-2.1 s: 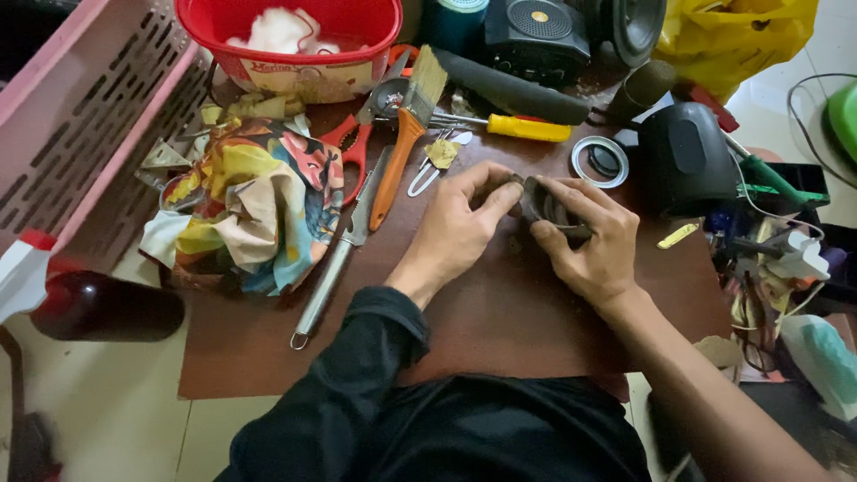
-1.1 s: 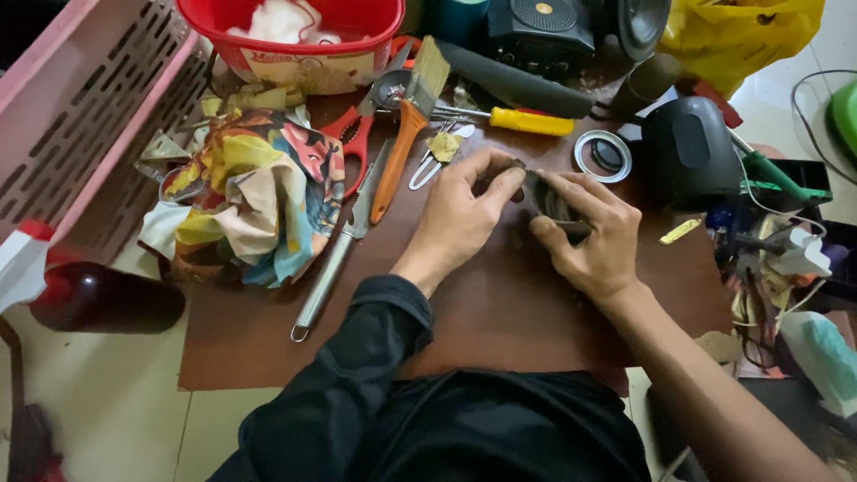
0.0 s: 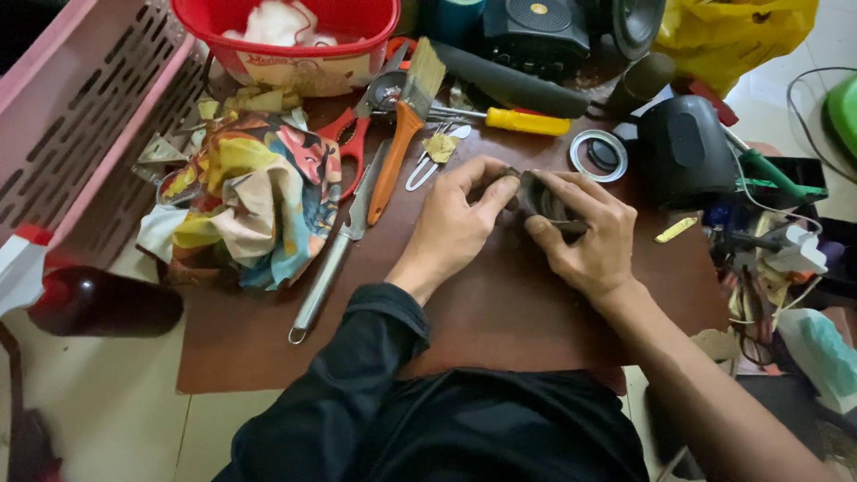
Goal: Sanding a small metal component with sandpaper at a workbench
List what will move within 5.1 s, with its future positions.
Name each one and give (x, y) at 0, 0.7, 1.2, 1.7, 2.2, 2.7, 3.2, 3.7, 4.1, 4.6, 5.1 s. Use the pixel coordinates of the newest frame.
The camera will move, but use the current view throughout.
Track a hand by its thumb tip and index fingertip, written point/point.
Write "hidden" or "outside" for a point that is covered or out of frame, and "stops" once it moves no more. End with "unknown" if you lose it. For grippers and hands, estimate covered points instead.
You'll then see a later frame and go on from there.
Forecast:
dark sandpaper sheet: (548, 204) (544, 204) (546, 204) (540, 208) (531, 217) (532, 165) (522, 187) stops
small metal component: (513, 177) (511, 172) (513, 174) (484, 168) (482, 175) (498, 187) (481, 178) (479, 170) (480, 176) stops
left hand: (514, 181)/(519, 181) (513, 177)/(518, 175) (514, 177)/(519, 177) (495, 175)/(501, 176) (481, 182)/(494, 177) (495, 197)/(503, 193) (485, 183)/(484, 180) (483, 173)/(476, 175) (484, 184)/(478, 186) stops
right hand: (525, 216)/(533, 173) (521, 220)/(531, 177) (527, 215)/(533, 172) (513, 230)/(523, 175) (577, 217)/(599, 234) (535, 196)/(559, 172) (549, 197)/(563, 189) (546, 194)/(552, 189) (548, 194)/(555, 197) stops

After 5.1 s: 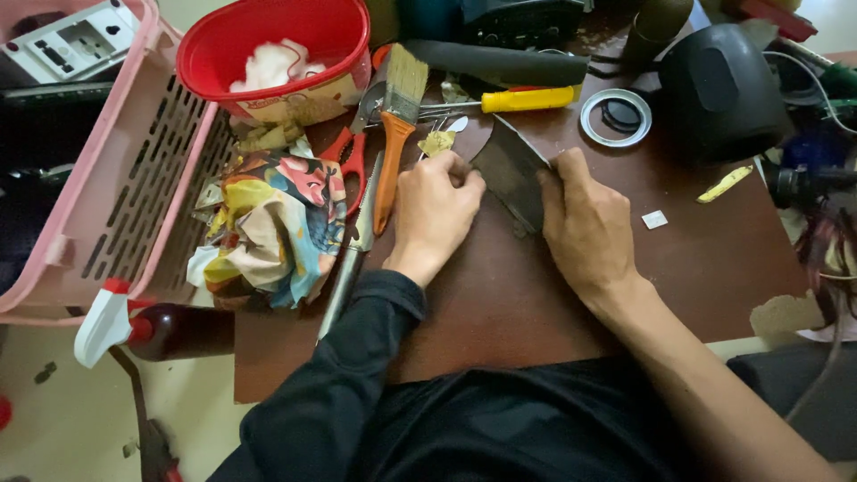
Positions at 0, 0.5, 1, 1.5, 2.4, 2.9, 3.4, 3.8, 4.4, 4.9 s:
dark sandpaper sheet: (512, 171) (510, 174) (512, 173) (512, 172) (512, 173) (513, 172) (527, 174) (540, 167) (537, 172) (535, 175)
left hand: (471, 175)/(471, 177) (474, 178)/(475, 180) (481, 181)/(481, 182) (475, 174)/(473, 174) (476, 173)/(471, 171) (472, 170)/(470, 164) (467, 172)/(460, 164) (470, 184)/(476, 178) (474, 193)/(473, 193) (470, 186)/(472, 190)
right hand: (544, 176)/(553, 176) (541, 177)/(549, 176) (542, 177)/(554, 177) (541, 178)/(555, 170) (541, 178)/(557, 169) (538, 178)/(557, 169) (551, 170)/(557, 159) (568, 155)/(580, 144) (563, 157)/(579, 146) (567, 168)/(581, 163)

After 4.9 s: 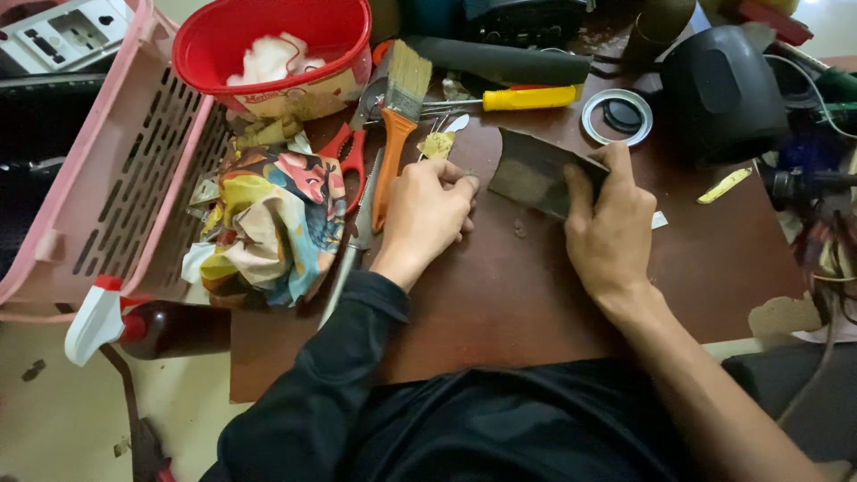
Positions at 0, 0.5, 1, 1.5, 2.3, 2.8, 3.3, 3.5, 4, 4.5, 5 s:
dark sandpaper sheet: (540, 174) (532, 181) (530, 184) (527, 184) (525, 189) (525, 189) (525, 184) (528, 182) (542, 158) (523, 125) (526, 124)
left hand: (475, 185)/(475, 189) (478, 183)/(477, 184) (479, 189)/(478, 190) (477, 183)/(472, 186) (477, 185)/(475, 190) (480, 187)/(479, 194) (480, 185)/(477, 193) (476, 181)/(473, 185) (478, 190)/(476, 190) (477, 182)/(475, 184) (479, 165)/(478, 172)
right hand: (572, 168)/(586, 163) (568, 177)/(578, 175) (563, 182)/(572, 180) (562, 182)/(569, 181) (554, 186)/(561, 185) (554, 187)/(560, 187) (557, 184)/(564, 186) (559, 178)/(570, 177) (545, 173)/(583, 134) (526, 155)/(529, 159) (517, 155)/(518, 173)

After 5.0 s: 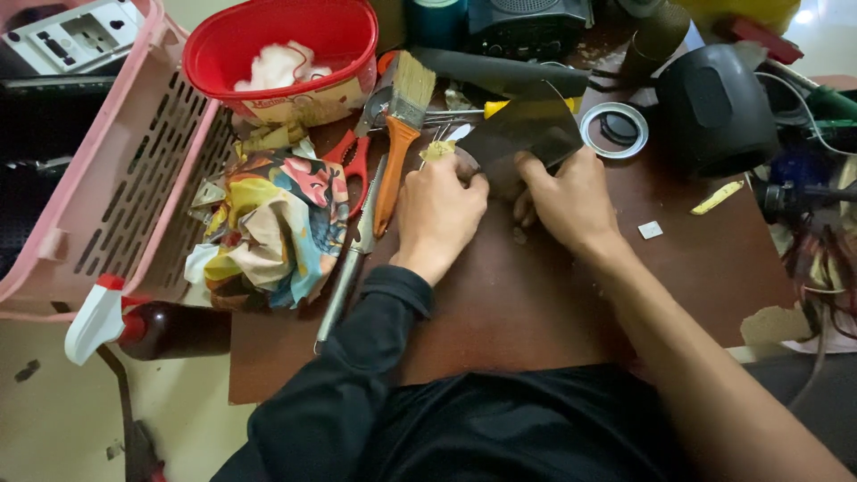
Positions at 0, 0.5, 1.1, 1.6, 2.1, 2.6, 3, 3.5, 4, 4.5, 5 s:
dark sandpaper sheet: (524, 135) (519, 140) (519, 140) (520, 140) (519, 143) (531, 140) (542, 158) stops
right hand: (515, 164)/(515, 182) (522, 160)/(523, 175) (525, 160)/(521, 179) (518, 164)/(511, 191) (515, 165)/(510, 189) (523, 158)/(517, 160) (529, 168)/(534, 171) (507, 167)/(516, 179) (528, 164)/(531, 179) (524, 163)/(530, 176) (527, 162)/(535, 169)

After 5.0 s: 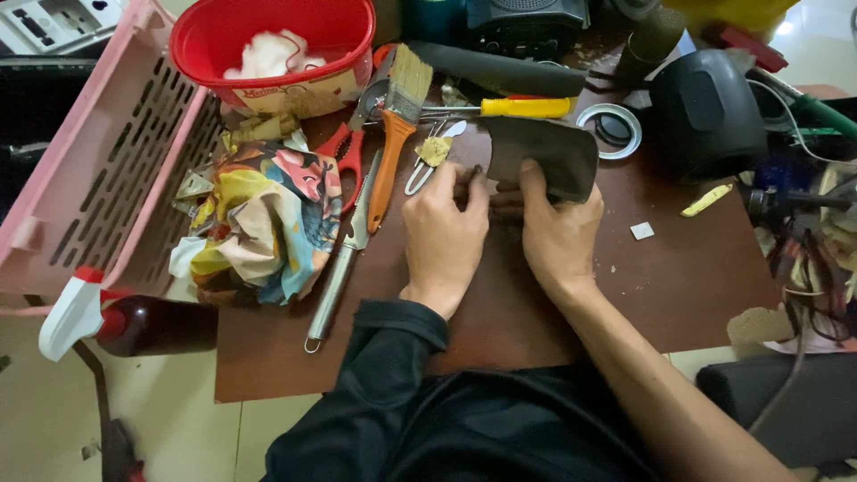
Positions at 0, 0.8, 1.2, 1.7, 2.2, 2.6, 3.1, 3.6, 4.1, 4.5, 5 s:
dark sandpaper sheet: (542, 157) (544, 155) (547, 154) (536, 160) (536, 160) (537, 160) (537, 161) (536, 159) (542, 156) (535, 145) (525, 144)
small metal component: (477, 171) (495, 184) (490, 182) (485, 181) (483, 180) (486, 180) (487, 184) (485, 182) (484, 192) (484, 200) (476, 182)
left hand: (477, 180)/(476, 181) (491, 193)/(484, 171) (489, 187)/(485, 181) (478, 179)/(482, 186) (472, 182)/(481, 189) (480, 178)/(485, 186) (485, 181)/(490, 191) (481, 180)/(487, 192) (482, 190)/(487, 197) (478, 198)/(486, 207) (468, 180)/(470, 183)
right hand: (526, 159)/(534, 166) (524, 164)/(527, 163) (508, 169)/(509, 165) (507, 169)/(504, 170) (520, 163)/(511, 169) (513, 167)/(512, 165) (521, 169)/(514, 175) (525, 164)/(510, 177) (536, 166)/(523, 182) (526, 161)/(529, 155) (519, 162)/(521, 157)

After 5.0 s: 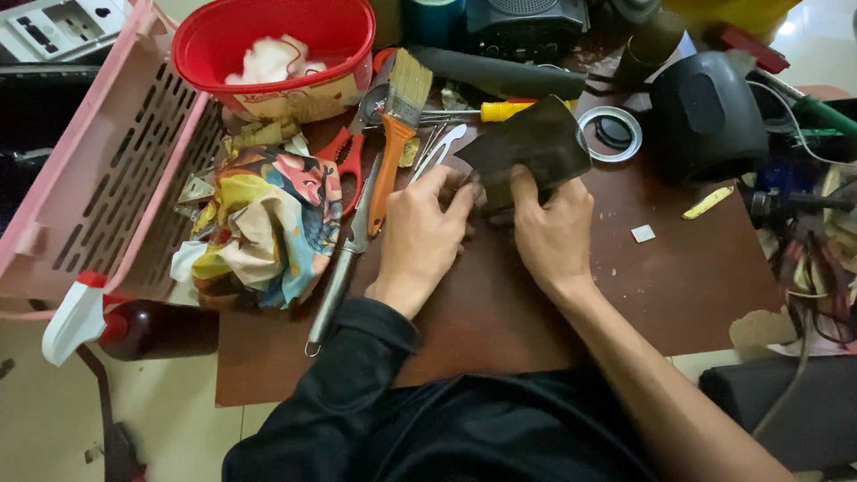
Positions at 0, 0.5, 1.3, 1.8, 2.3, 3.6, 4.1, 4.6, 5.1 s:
dark sandpaper sheet: (525, 149) (516, 154) (515, 155) (514, 156) (515, 153) (513, 167) (500, 177) stops
small metal component: (475, 186) (472, 187) (471, 187) (470, 185) (473, 188) (462, 170) (472, 193) (474, 198) (468, 194)
left hand: (467, 185)/(470, 187) (474, 186)/(475, 191) (472, 187)/(473, 193) (473, 186)/(472, 193) (478, 190)/(476, 199) (465, 172)/(463, 176) (473, 193)/(472, 202) (474, 201)/(473, 207) (469, 198)/(468, 203)
right hand: (519, 167)/(521, 161) (514, 176)/(518, 170) (514, 176)/(518, 177) (515, 176)/(516, 176) (516, 174)/(518, 175) (525, 163)/(524, 166) (526, 183)/(528, 181) stops

